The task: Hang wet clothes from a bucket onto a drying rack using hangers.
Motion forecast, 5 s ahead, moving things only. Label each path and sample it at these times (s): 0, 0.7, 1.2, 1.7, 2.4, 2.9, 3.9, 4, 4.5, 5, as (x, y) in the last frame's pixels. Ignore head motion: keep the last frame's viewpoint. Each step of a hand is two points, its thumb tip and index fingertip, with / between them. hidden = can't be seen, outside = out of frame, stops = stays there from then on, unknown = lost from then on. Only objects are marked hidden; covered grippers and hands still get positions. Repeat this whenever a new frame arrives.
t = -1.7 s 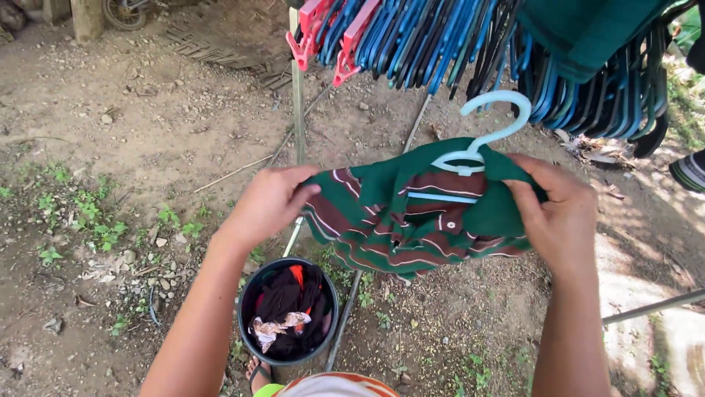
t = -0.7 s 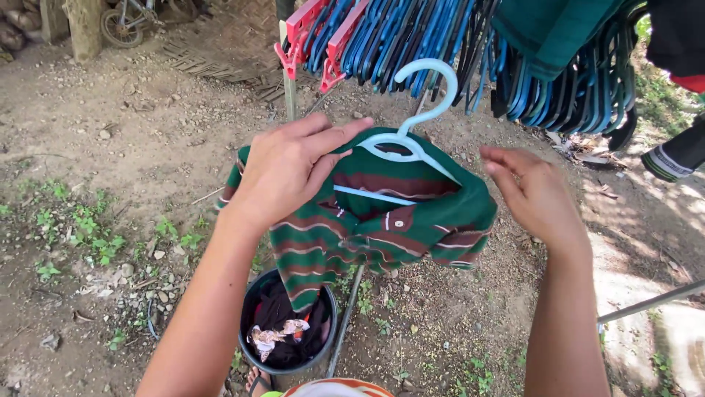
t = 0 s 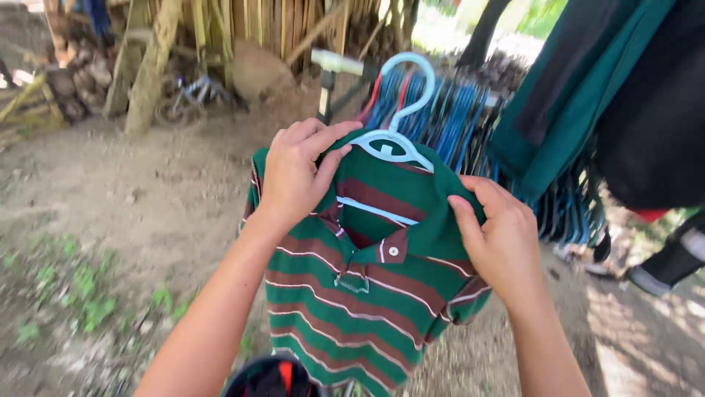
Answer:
green and brown striped polo shirt: (358, 270) outside (308, 32) (254, 26) (450, 7) (397, 18) (397, 18) (397, 18) hidden hidden
light blue plastic hanger: (391, 135) outside outside outside outside outside outside outside hidden hidden
left hand: (347, 151)/(358, 127) (346, 135)/(313, 116) (365, 189)/(357, 173) (310, 98)/(333, 118) (336, 120)/(344, 116) (350, 160)/(356, 161) (360, 145)/(362, 141) (355, 139)/(356, 133) (259, 296)/(256, 286) (252, 390)/(250, 381)
right hand: (450, 200)/(458, 184) outside outside (387, 158)/(401, 157) (431, 51)/(441, 48) (445, 131)/(463, 134) outside (415, 21)/outside (306, 310)/(314, 298) (304, 372)/(311, 351)

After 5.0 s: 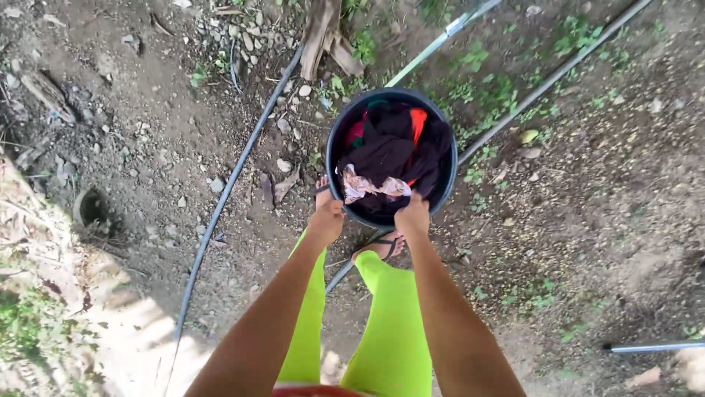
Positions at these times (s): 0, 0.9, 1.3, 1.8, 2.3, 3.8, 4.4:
small black pants with white tag: (432, 154) (432, 154) (432, 201) (440, 259) (502, 336) (556, 314) (611, 298)
black and orange garment: (388, 141) (420, 200) (384, 174) (389, 169) (387, 176) (364, 203) (364, 203)
white patterned cloth: (372, 186) (377, 202) hidden hidden hidden hidden hidden
left hand: (341, 210)/(341, 198) (378, 208)/(375, 196) (362, 192)/(351, 183) (381, 182)/(358, 156) (387, 191)/(372, 157) (496, 246)/(489, 213) (686, 290)/(699, 283)
right hand: (402, 206)/(418, 186) (432, 263)/(420, 237) (416, 216)/(431, 212) (472, 283)/(473, 259) (525, 396)/(512, 370) outside/(629, 334) outside

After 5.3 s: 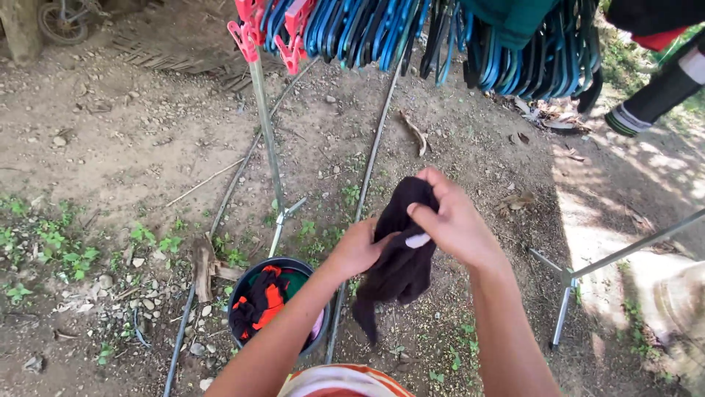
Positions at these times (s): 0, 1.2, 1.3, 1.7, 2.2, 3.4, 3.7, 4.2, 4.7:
small black pants with white tag: (399, 248) (423, 245) (425, 240) (403, 239) (373, 234) (337, 239) (343, 240) (338, 220) (330, 225)
blue plastic hanger: hidden hidden hidden hidden hidden hidden hidden (424, 160) (420, 225)
left hand: (394, 242)/(391, 227) (377, 215)/(413, 190) (364, 196)/(396, 185) (361, 172)/(385, 173) (316, 199)/(338, 169) (322, 177)/(339, 165) (330, 183)/(348, 171) (338, 187)/(359, 166) (316, 186)/(334, 169)
right hand: (415, 207)/(415, 196) (464, 176)/(464, 157) (460, 185)/(466, 162) (502, 196)/(495, 187) (437, 219)/(434, 202) (462, 17)/(465, 13) (449, 38)/(473, 24) (420, 180)/(433, 187) (443, 238)/(444, 229)

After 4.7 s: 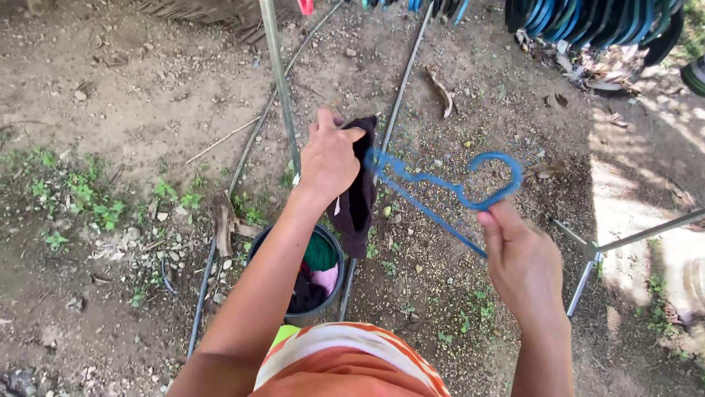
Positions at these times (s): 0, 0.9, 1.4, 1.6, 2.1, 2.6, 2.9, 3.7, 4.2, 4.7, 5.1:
small black pants with white tag: (357, 193) (409, 209) (412, 184) (380, 190) (401, 192) (406, 190) (408, 185) outside outside outside outside
blue plastic hanger: (457, 198) (435, 191) (495, 150) (436, 121) (416, 152) (417, 125) (420, 94) outside hidden hidden hidden
left hand: (345, 150)/(364, 133) (395, 172)/(432, 156) (415, 146)/(455, 131) (374, 128)/(405, 104) (360, 156)/(387, 140) (349, 132)/(391, 99) (352, 136)/(399, 104) outside outside outside outside
right hand: (482, 214)/(484, 205) (448, 201)/(450, 203) (396, 222)/(415, 206) (422, 243)/(441, 231) (428, 231)/(447, 227) (463, 153)/(468, 138) (464, 132)/(469, 115) outside unknown

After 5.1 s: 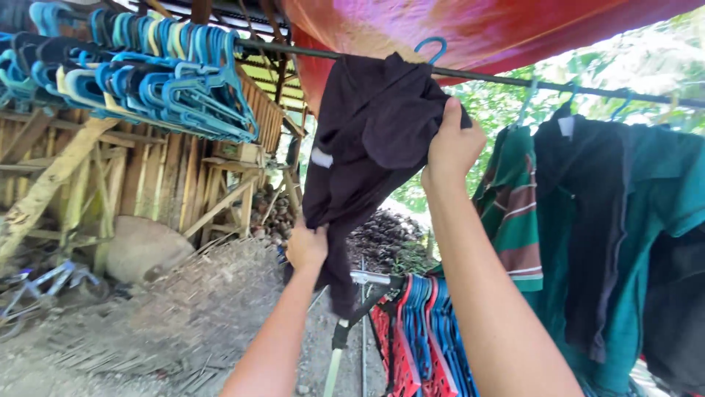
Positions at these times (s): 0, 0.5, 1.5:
small black pants with white tag: (363, 149) (394, 146) (441, 170)
blue plastic hanger: (432, 57) (478, 73) (479, 89)
left hand: (324, 227)/(292, 216) (321, 187)/(317, 175) (379, 261)/(369, 228)
right hand: (454, 101)/(442, 111) (472, 109)/(475, 118) (473, 131)/(483, 136)

